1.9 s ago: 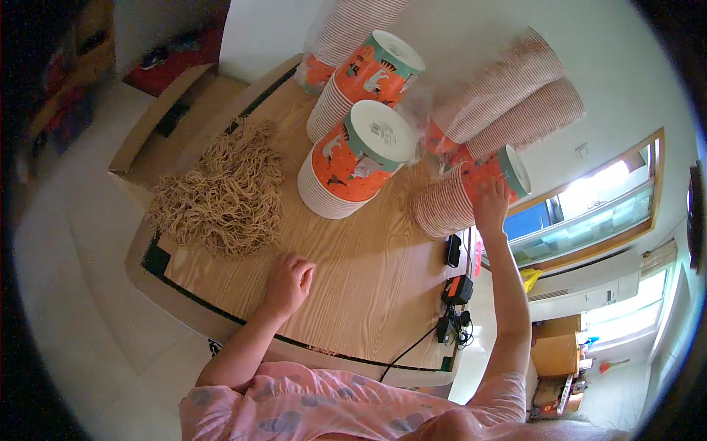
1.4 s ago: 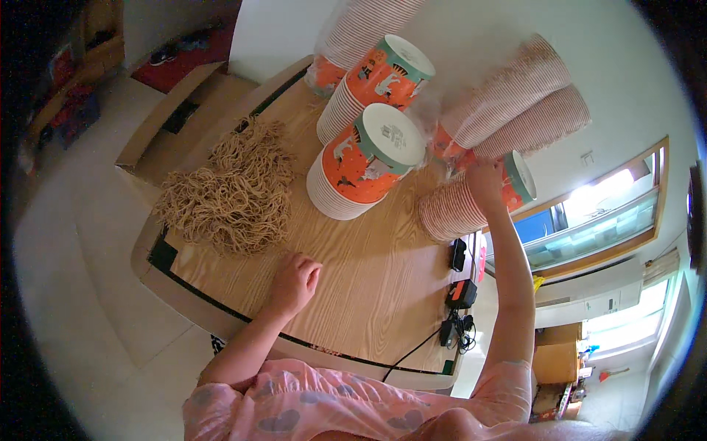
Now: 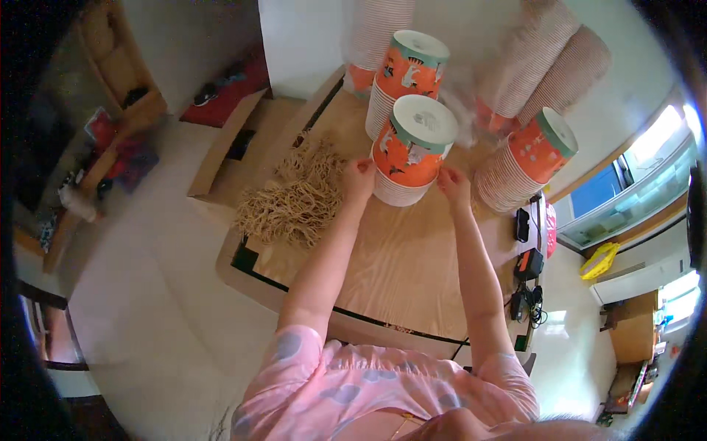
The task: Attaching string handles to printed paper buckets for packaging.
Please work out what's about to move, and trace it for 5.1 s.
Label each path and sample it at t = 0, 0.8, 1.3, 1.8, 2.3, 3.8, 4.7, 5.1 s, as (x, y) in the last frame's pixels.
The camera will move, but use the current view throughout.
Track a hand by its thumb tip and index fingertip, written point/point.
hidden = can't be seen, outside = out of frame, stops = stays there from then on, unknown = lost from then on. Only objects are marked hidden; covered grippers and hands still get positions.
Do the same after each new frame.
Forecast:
orange printed paper bucket: (413, 141) (411, 134) (428, 178) (419, 289) (419, 289) (423, 279) stops
left hand: (373, 163)/(370, 161) (373, 158)/(371, 164) (384, 170)/(382, 167) (371, 264)/(372, 257) (370, 262)/(374, 252) (336, 252)/(334, 250) (339, 250)/(337, 247) (340, 250)/(338, 246)
right hand: (441, 171)/(440, 170) (443, 161)/(440, 164) (476, 177)/(472, 171) (458, 282)/(455, 286) (461, 289)/(459, 295) (471, 399)/(460, 402) (493, 377)/(480, 374) (446, 397)/(434, 394)

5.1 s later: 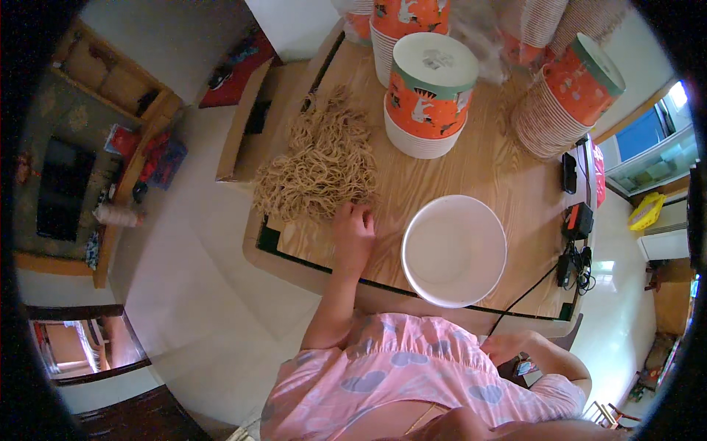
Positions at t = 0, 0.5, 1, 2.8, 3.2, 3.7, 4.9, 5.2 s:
piece of tan string: hidden hidden (370, 198) (318, 78) (446, 138) (423, 120) (297, 125) (229, 105)
left hand: (369, 215)/(365, 211) (367, 213)/(365, 211) (369, 201)/(368, 199) outside (438, 104)/(443, 87) (420, 123)/(410, 92) (283, 120)/(283, 120) (188, 51)/(189, 48)
right hand: (484, 372)/(472, 366) (489, 360)/(483, 356) (523, 250)/(527, 248) (496, 254)/(498, 247) (439, 198)/(449, 157) (419, 151)/(422, 144) (510, 178)/(513, 177) (512, 180)/(515, 179)

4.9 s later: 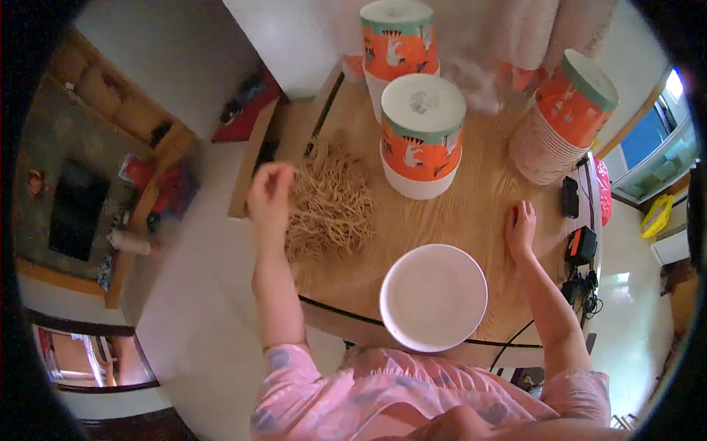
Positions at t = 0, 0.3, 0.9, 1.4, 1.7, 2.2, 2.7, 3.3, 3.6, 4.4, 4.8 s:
piece of tan string: (296, 176) (229, 166) (352, 269) (398, 303) (420, 290) (382, 315) (380, 319) (385, 326) (416, 327) (432, 316) (437, 318)
left hand: (283, 172)/(284, 172) (188, 117)/(189, 113) (359, 271)/(360, 265) (397, 287)/(398, 256) (410, 295)/(411, 283) (369, 318)/(369, 316) (375, 319)/(374, 316) (377, 324)/(377, 322) (411, 337)/(416, 310) (423, 320)/(422, 316) (426, 323)/(431, 314)
right hand: (511, 210)/(514, 209) (513, 211)/(516, 210) (512, 208)/(515, 206) (416, 312)/(414, 299) (432, 303)/(434, 292) (441, 331)/(446, 318) (436, 338)/(437, 334) (426, 334)/(427, 330) (428, 331)/(429, 328) (444, 322)/(447, 313) (446, 322)/(449, 319)

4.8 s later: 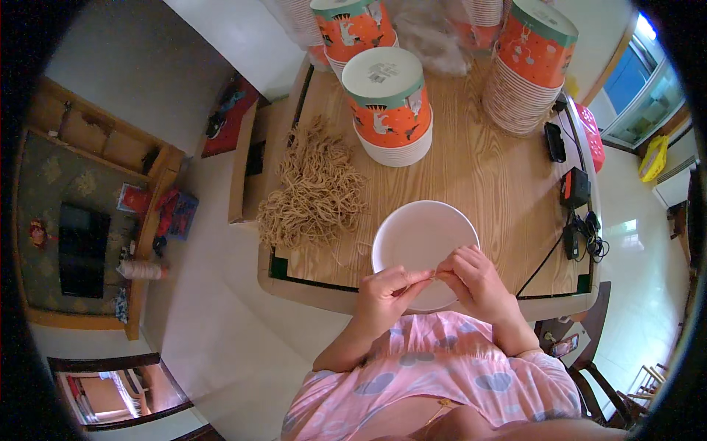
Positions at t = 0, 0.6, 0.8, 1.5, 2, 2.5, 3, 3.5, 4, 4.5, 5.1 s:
orange printed paper bucket: (425, 249) (425, 249) (425, 249) (425, 249) (425, 249) (425, 249) (425, 249) (425, 249) (436, 281) (455, 291) (462, 298)
piece of tan string: (434, 275) (448, 229) (452, 226) (461, 238) (461, 235) (464, 232) (468, 235) (474, 225) (455, 214) (447, 216) (448, 227)
left hand: (425, 282)/(427, 271) (444, 237)/(441, 234) (448, 233)/(446, 230) (458, 234)/(455, 239) (456, 236)/(456, 240) (459, 233)/(458, 239) (458, 236)/(459, 244) (452, 232)/(457, 214) (441, 229)/(439, 225) (455, 231)/(457, 232) (447, 243)/(446, 242)
right hand: (444, 277)/(446, 274) (471, 224)/(469, 209) (468, 241)/(467, 223) (477, 239)/(477, 224) (474, 239)/(470, 232) (474, 238)/(471, 231) (474, 234)/(473, 234) (487, 219)/(484, 219) (461, 202)/(459, 199) (449, 199)/(446, 198) (453, 199)/(452, 197)

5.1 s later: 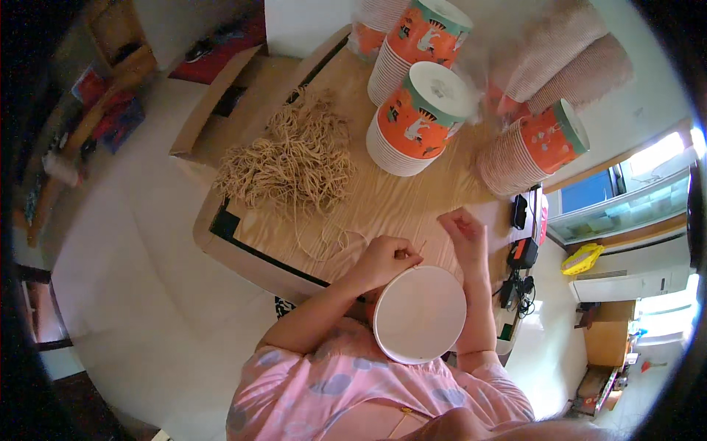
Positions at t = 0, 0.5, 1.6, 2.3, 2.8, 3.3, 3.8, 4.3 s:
right hand: (439, 224)/(437, 222) (425, 248)/(421, 241) (428, 244)/(433, 248) (416, 250)/(416, 250) (430, 252)/(434, 250) (432, 263)/(426, 251) (433, 263)/(426, 252) (436, 248)/(430, 240)

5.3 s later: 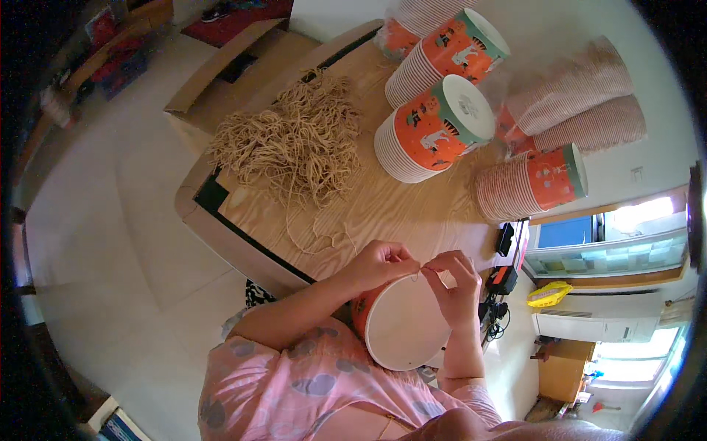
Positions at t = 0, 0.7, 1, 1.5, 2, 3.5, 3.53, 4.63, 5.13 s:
piece of tan string: (420, 268) (415, 264) (415, 265) (412, 263) (412, 258) (403, 263) (402, 261) (399, 255) (399, 254)
left hand: (418, 267)/(412, 270) (412, 263)/(412, 261) (411, 267)/(409, 263) (409, 268)/(405, 264) (407, 256)/(408, 252) (393, 265)/(395, 262) (393, 263)/(395, 260) (393, 257)/(397, 255) (391, 248)/(390, 246)
right hand: (426, 273)/(430, 268) (423, 275)/(422, 264) (424, 267)/(422, 259) (419, 265)/(422, 261) (417, 261)/(420, 258) (409, 265)/(412, 258) (407, 264)/(410, 257) stops

